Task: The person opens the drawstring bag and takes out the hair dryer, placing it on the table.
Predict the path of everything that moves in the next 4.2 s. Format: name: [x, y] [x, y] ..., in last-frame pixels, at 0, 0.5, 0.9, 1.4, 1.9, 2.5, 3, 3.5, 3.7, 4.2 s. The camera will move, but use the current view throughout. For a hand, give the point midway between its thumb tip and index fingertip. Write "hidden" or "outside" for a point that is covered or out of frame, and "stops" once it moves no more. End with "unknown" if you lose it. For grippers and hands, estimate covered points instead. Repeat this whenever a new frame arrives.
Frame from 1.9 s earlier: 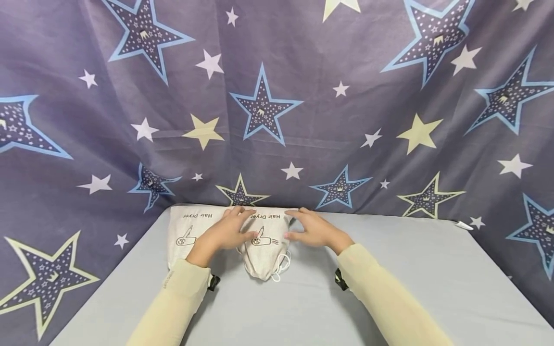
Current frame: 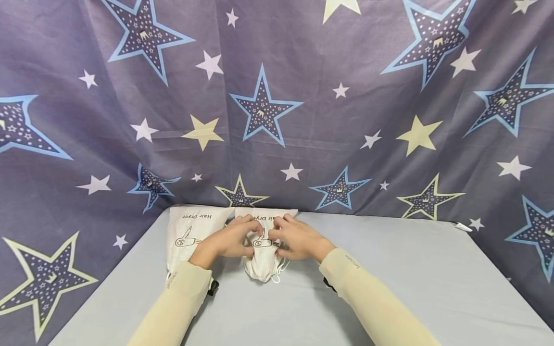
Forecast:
cream drawstring bag printed Hair Dryer: [264, 242] [265, 243] [268, 243] [271, 243] [273, 243] [280, 245] [289, 247] [295, 248] [297, 248] [305, 249]
left hand: [250, 243] [251, 243] [254, 244] [258, 244] [260, 245] [268, 248] [276, 249] [281, 250] [283, 250] [291, 251]
right hand: [268, 245] [271, 245] [276, 245] [280, 243] [281, 243] [290, 245] [298, 247] [302, 252] [305, 253] [313, 254]

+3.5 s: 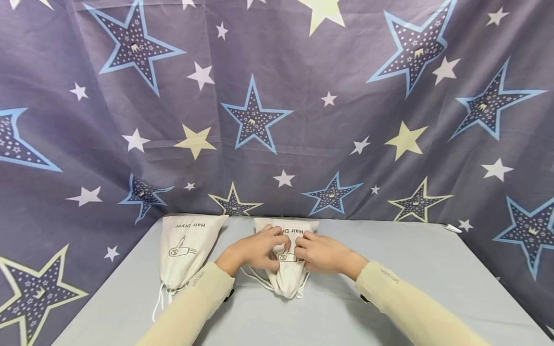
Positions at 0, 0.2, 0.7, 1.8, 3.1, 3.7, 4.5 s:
cream drawstring bag printed Hair Dryer: [288, 254] [291, 254] [298, 255] [315, 254] [333, 253] [343, 252] [359, 251]
left hand: [275, 256] [277, 256] [285, 257] [302, 257] [318, 255] [329, 253] [345, 252]
right hand: [296, 257] [298, 259] [307, 259] [326, 260] [344, 259] [355, 258] [369, 257]

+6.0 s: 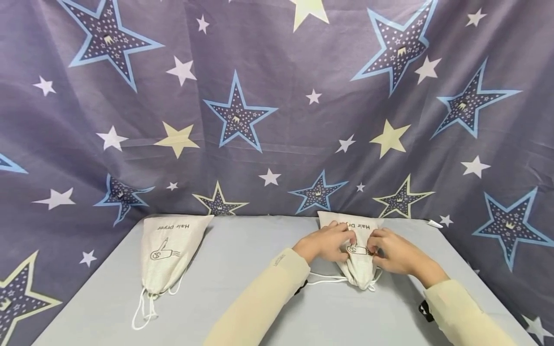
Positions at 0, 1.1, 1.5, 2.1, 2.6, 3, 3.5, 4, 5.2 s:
cream drawstring bag printed Hair Dryer: [357, 247] [353, 245] [354, 245] [354, 244] [354, 240] [353, 236] [355, 236] [357, 233] [359, 232]
left hand: [341, 250] [338, 281] [336, 280] [340, 274] [341, 263] [337, 253] [337, 240] [346, 238] [342, 232]
right hand: [365, 255] [359, 261] [359, 261] [359, 261] [358, 254] [356, 251] [353, 242] [356, 243] [361, 238]

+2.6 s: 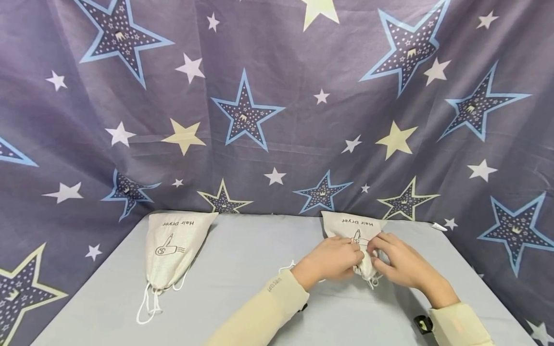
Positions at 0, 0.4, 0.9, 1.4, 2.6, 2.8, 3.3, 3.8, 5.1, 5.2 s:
cream drawstring bag printed Hair Dryer: [359, 240] [358, 237] [360, 236] [362, 233] stops
left hand: [345, 263] [341, 253] [342, 241] [351, 238] [347, 233] [344, 231] [344, 233] [344, 230] [338, 228] [337, 227]
right hand: [363, 254] [361, 252] [358, 242] [361, 243] [367, 238] [364, 236] [364, 238] [369, 234] stops

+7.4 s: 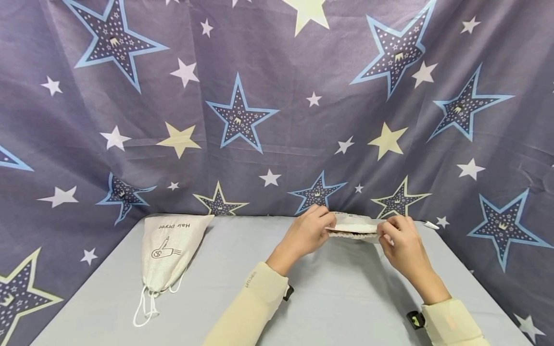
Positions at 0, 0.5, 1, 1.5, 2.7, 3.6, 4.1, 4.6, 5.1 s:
cream drawstring bag printed Hair Dryer: [353, 228] [353, 228] [352, 230] [353, 230] [350, 244] stops
pink hair dryer with black cord: hidden hidden [357, 245] [357, 245] [358, 272] [357, 275] [356, 277] [349, 264] hidden
left hand: [318, 227] [317, 229] [317, 230] [317, 231] [322, 261] [323, 261] [322, 257] [322, 253] [317, 250]
right hand: [373, 233] [373, 232] [372, 235] [375, 236] [368, 258] [340, 284] [338, 269] [336, 260] [337, 256]

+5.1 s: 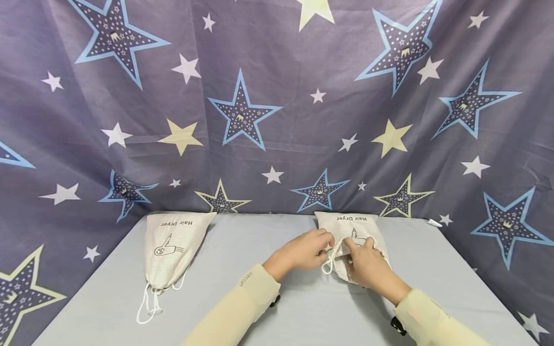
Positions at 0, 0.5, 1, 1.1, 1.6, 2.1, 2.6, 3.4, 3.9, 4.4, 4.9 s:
cream drawstring bag printed Hair Dryer: [353, 243] [354, 242] [354, 243] [355, 243] [355, 241] [356, 242] [354, 239] [349, 229] [341, 230] [336, 231] [330, 237]
left hand: [320, 248] [314, 243] [312, 230] [313, 230] [318, 228] [320, 229] [312, 226] [296, 222] [283, 218] [280, 223] [292, 220]
right hand: [340, 254] [351, 254] [354, 255] [355, 255] [358, 246] [360, 246] [364, 242] [375, 235] [371, 235] [370, 235] [364, 239]

